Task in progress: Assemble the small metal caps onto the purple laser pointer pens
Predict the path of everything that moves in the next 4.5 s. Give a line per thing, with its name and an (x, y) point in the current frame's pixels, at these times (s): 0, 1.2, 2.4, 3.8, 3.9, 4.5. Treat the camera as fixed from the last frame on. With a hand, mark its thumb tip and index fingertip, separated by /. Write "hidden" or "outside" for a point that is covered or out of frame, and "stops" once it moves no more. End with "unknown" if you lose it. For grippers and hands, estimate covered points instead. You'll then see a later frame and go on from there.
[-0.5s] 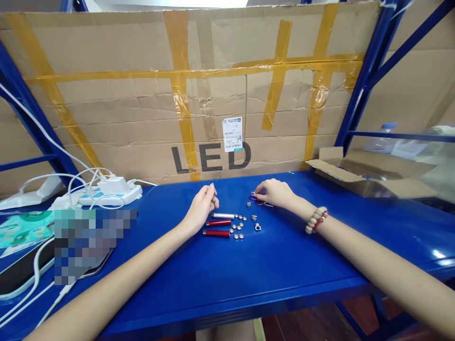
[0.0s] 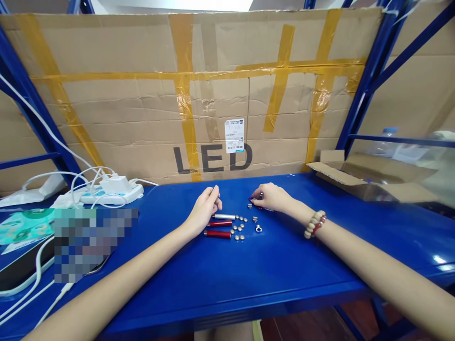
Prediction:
purple laser pointer pen: hidden (218, 198) (225, 198) (225, 199) (226, 199) (228, 206)
purple carabiner clip: (257, 197) hidden (233, 189) (239, 203) (240, 203) (238, 216)
small metal cap: hidden hidden hidden (234, 196) (235, 196) (236, 205)
left hand: (220, 185)/(219, 197) (231, 196)/(221, 203) (230, 194)/(232, 200) (232, 197)/(235, 199) (232, 198)/(235, 204) (231, 207)/(234, 207)
right hand: (254, 201)/(252, 200) (232, 209)/(236, 209) (239, 194)/(231, 187) (237, 195)/(235, 194) (237, 195)/(237, 195) (236, 203)/(238, 205)

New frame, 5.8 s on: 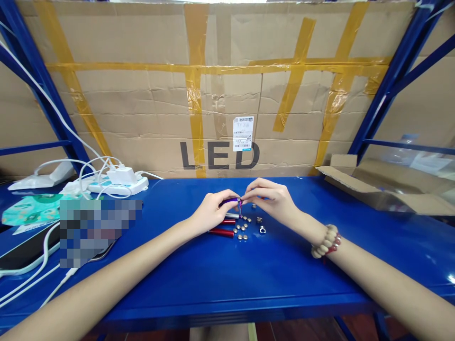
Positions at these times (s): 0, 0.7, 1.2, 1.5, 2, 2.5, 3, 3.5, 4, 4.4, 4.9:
purple laser pointer pen: (229, 201) (231, 200) (225, 199) (226, 206) (221, 194) stops
purple carabiner clip: (240, 208) (240, 197) (235, 198) (235, 204) (250, 187) (238, 196) (238, 197) (238, 201) (237, 191) (235, 190) (244, 205)
left hand: (239, 201)/(242, 203) (235, 202)/(236, 203) (234, 198)/(236, 195) (240, 207)/(241, 208) (230, 193)/(233, 195) (238, 193)/(227, 196) (235, 197)/(226, 197) (232, 195)/(226, 199) (236, 194)/(227, 197) (238, 202)/(228, 200) (239, 200)/(226, 197)
right hand: (246, 196)/(243, 200) (237, 203)/(238, 209) (238, 196)/(240, 186) (238, 208)/(235, 202) (245, 186)/(245, 183) (239, 195)/(232, 191) (239, 196)/(234, 192) (236, 206)/(234, 206) (241, 195)/(237, 199) (240, 192)/(234, 195) (241, 194)/(234, 190)

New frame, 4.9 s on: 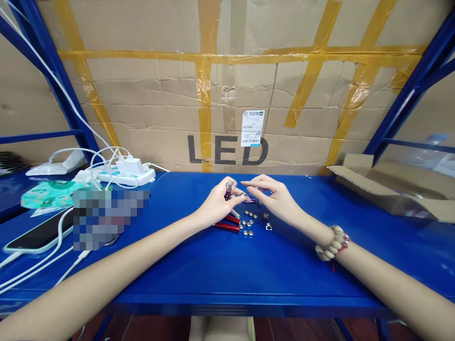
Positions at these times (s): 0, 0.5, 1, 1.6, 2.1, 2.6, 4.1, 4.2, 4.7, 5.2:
purple laser pointer pen: (228, 192) (232, 189) (240, 195) (239, 203) (241, 195) (242, 200) (238, 203) (239, 203) (237, 200) (232, 195)
small metal cap: hidden (250, 187) (248, 194) (246, 202) (248, 196) hidden (246, 201) (247, 201) (245, 198) (243, 189)
left hand: (246, 196)/(233, 192) (244, 187)/(241, 193) (246, 198)/(252, 194) (239, 205)/(245, 200) (245, 200)/(249, 189) (243, 204)/(252, 191) (242, 206)/(245, 204) (241, 205)/(245, 204) (241, 202)/(241, 202) (243, 192)/(243, 192)
right hand: (249, 189)/(242, 185) (253, 185)/(252, 185) (249, 193)/(251, 194) (246, 202)/(247, 203) (246, 197)/(248, 202) (251, 199)/(251, 208) (247, 200)/(248, 203) (246, 201)/(248, 204) (245, 199)/(248, 204) (253, 189)/(252, 189)

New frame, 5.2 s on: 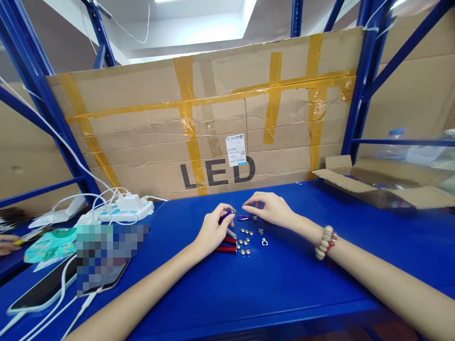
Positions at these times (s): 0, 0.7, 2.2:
small metal cap: (234, 210) (223, 208) hidden
left hand: (234, 213)/(234, 212) (233, 214)/(224, 219) (231, 212)/(220, 218)
right hand: (243, 208)/(244, 208) (236, 222)/(234, 221) (233, 227)/(239, 229)

